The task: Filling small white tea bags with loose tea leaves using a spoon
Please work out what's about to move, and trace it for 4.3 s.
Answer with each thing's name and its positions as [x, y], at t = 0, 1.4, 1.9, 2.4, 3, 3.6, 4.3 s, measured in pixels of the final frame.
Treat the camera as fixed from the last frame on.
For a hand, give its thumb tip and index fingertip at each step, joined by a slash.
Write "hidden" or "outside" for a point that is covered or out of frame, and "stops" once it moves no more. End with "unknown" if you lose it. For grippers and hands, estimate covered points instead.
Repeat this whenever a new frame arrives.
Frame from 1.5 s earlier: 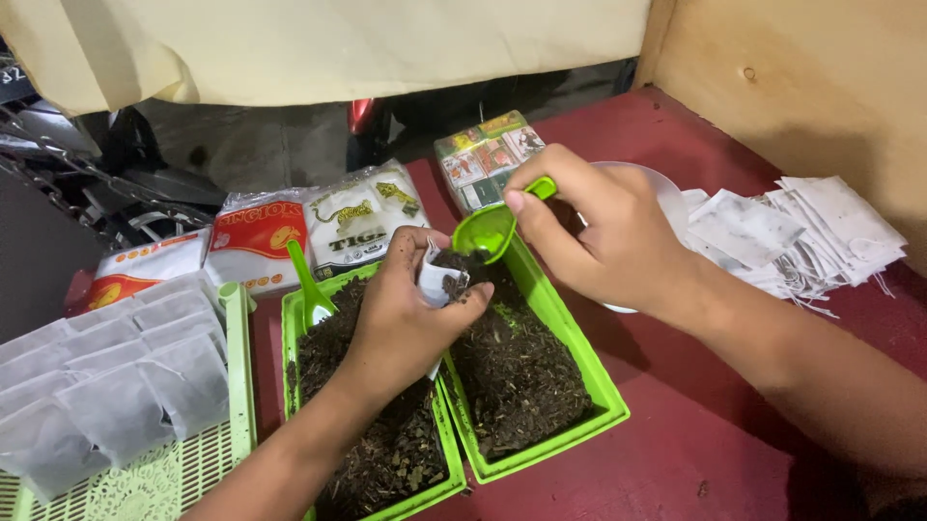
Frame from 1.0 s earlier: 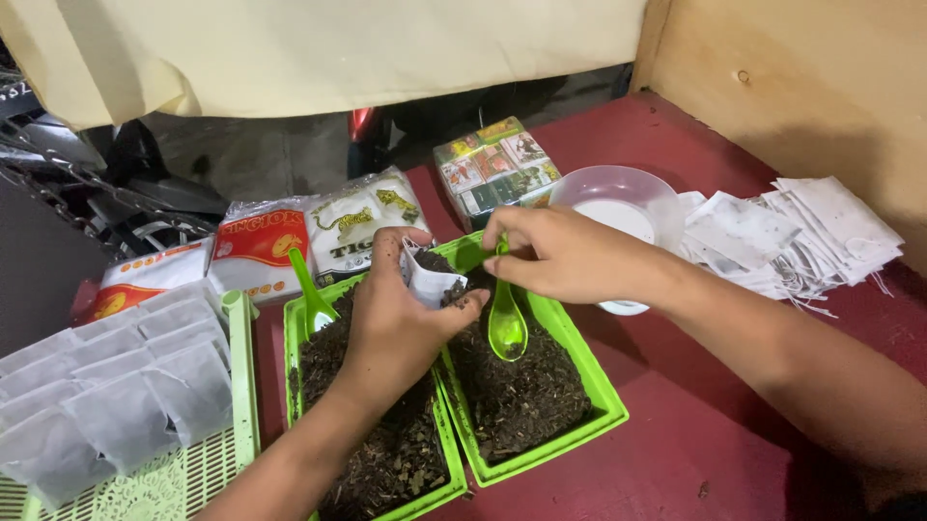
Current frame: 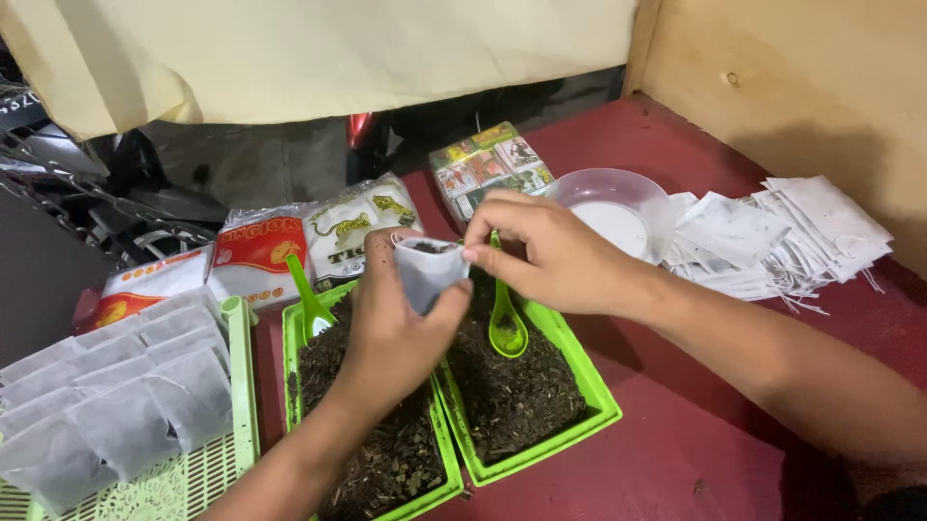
filled white tea bag: [430, 272] [485, 276] [487, 270] [496, 268] [507, 307] [527, 270] [563, 265]
left hand: [461, 291]/[423, 242] [441, 266]/[436, 269] [432, 252]/[432, 267] [417, 238]/[424, 249] [455, 257]/[460, 267] [401, 240]/[404, 246] [455, 270]/[450, 249]
right hand: [475, 251]/[476, 255] [516, 240]/[526, 241] [526, 229]/[533, 231] [542, 227]/[546, 232] [474, 280]/[467, 269] [486, 249]/[501, 252] [521, 232]/[515, 232]

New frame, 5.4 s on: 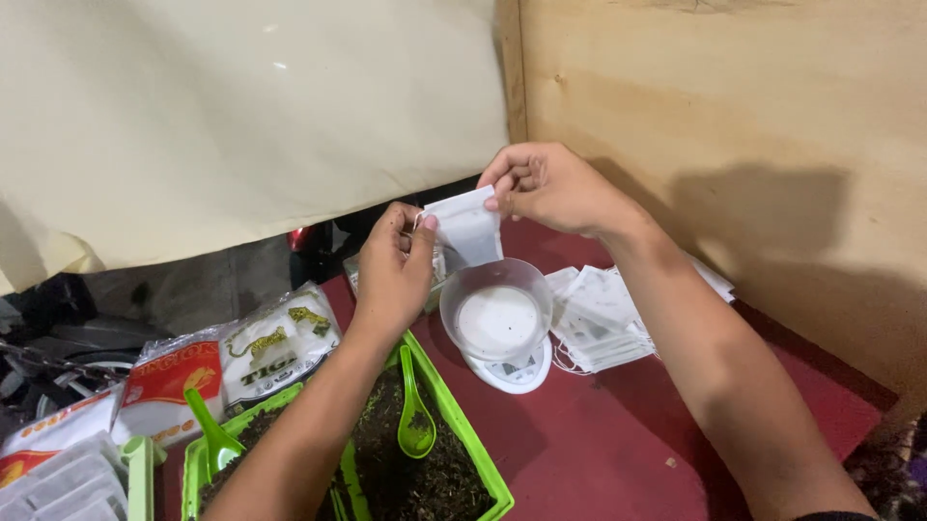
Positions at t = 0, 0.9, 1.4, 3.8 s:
filled white tea bag: [466, 227] [475, 267] stops
left hand: [427, 221]/[430, 229] [447, 269]/[435, 246] [434, 486]/[438, 466] unknown
right hand: [486, 209]/[480, 187] [492, 239]/[492, 229] [447, 468]/[464, 460] [489, 511]/[502, 504]

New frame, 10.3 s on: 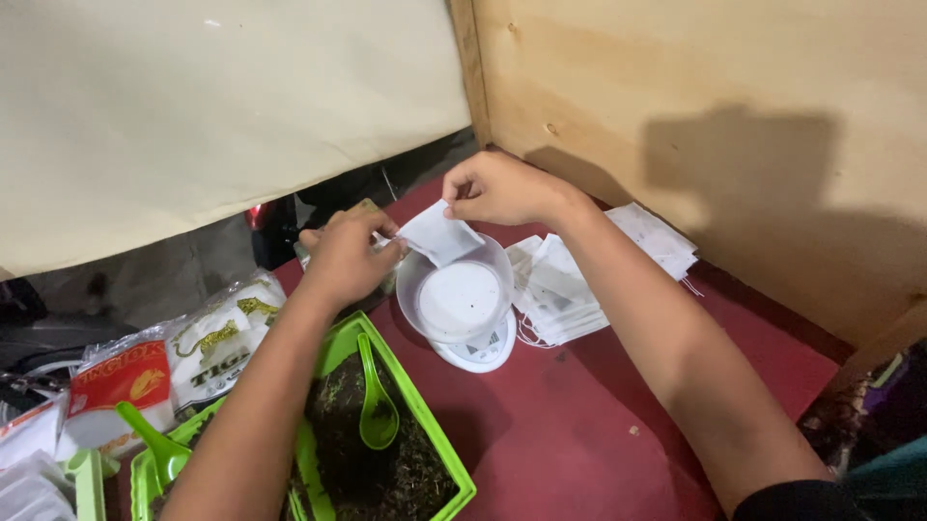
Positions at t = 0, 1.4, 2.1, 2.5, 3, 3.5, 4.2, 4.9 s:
filled white tea bag: [439, 234] [257, 507] outside outside outside outside outside outside
left hand: [400, 245]/[397, 240] outside outside outside outside outside outside outside
right hand: [453, 213]/[450, 215] [251, 468]/[274, 464] [100, 518]/outside outside outside outside outside outside

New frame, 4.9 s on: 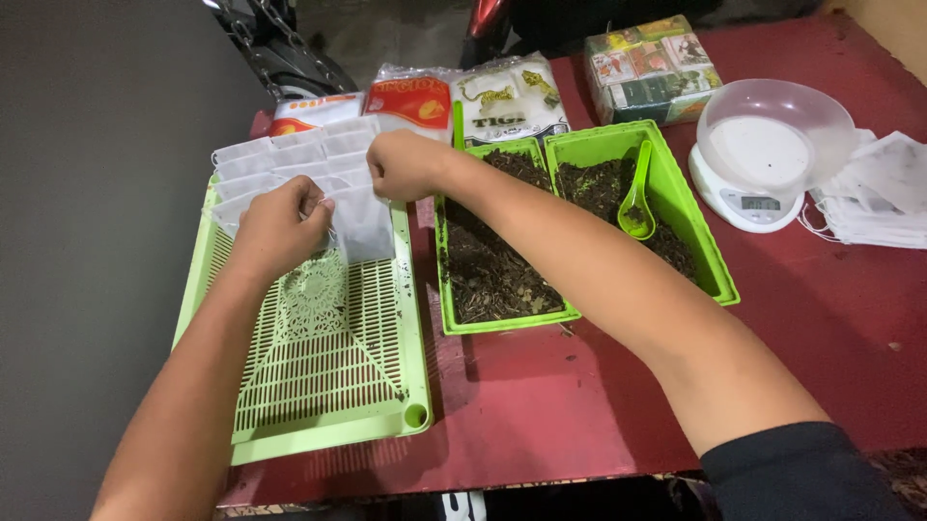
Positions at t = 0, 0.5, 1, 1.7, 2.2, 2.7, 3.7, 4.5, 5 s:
empty white tea bag: [886, 172] [886, 172] [886, 172] [912, 167] outside outside [552, 135] [525, 188] [540, 178]
left hand: [327, 209]/[323, 210] [320, 189]/[309, 191] [371, 192]/[330, 233] [843, 183]/[842, 162] [909, 212]/[912, 184] outside [522, 172]/[503, 168] [522, 183]/[515, 183] [523, 178]/[510, 179]
right hand: [377, 186]/[381, 188] [381, 168]/[387, 164] [446, 195]/[457, 196] [876, 156]/[866, 149] outside outside [603, 140]/[615, 130] [550, 165]/[551, 163] [544, 158]/[558, 145]

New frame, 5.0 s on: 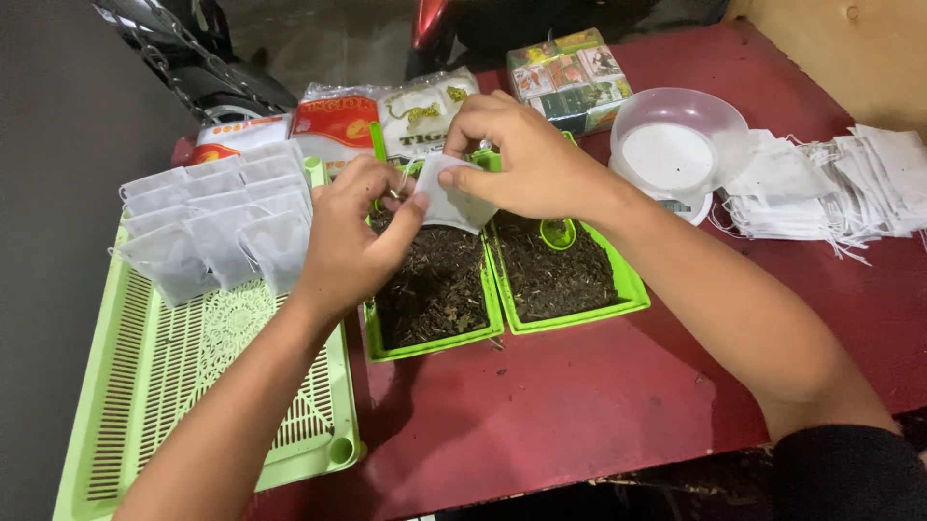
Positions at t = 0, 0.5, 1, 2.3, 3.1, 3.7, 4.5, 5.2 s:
green plastic spoon: [558, 229] [558, 229] [558, 229] [558, 229] [556, 210] [544, 177] [558, 229] [584, 194]
empty white tea bag: [452, 195] [415, 199] [411, 205] [425, 234] [426, 234] [442, 221] [532, 154] [532, 152]
left hand: [422, 201]/[410, 202] [421, 193]/[403, 207] [409, 192]/[401, 188] [442, 263]/[426, 231] [434, 263]/[443, 239] [444, 252]/[446, 236] [530, 197]/[525, 170] [531, 192]/[521, 169]
right hand: [443, 178]/[455, 165] [446, 195]/[419, 188] [450, 227]/[453, 219] [463, 241]/[417, 241] [554, 193]/[539, 190] [557, 164]/[566, 157] [573, 219]/[560, 226] [606, 164]/[583, 170]

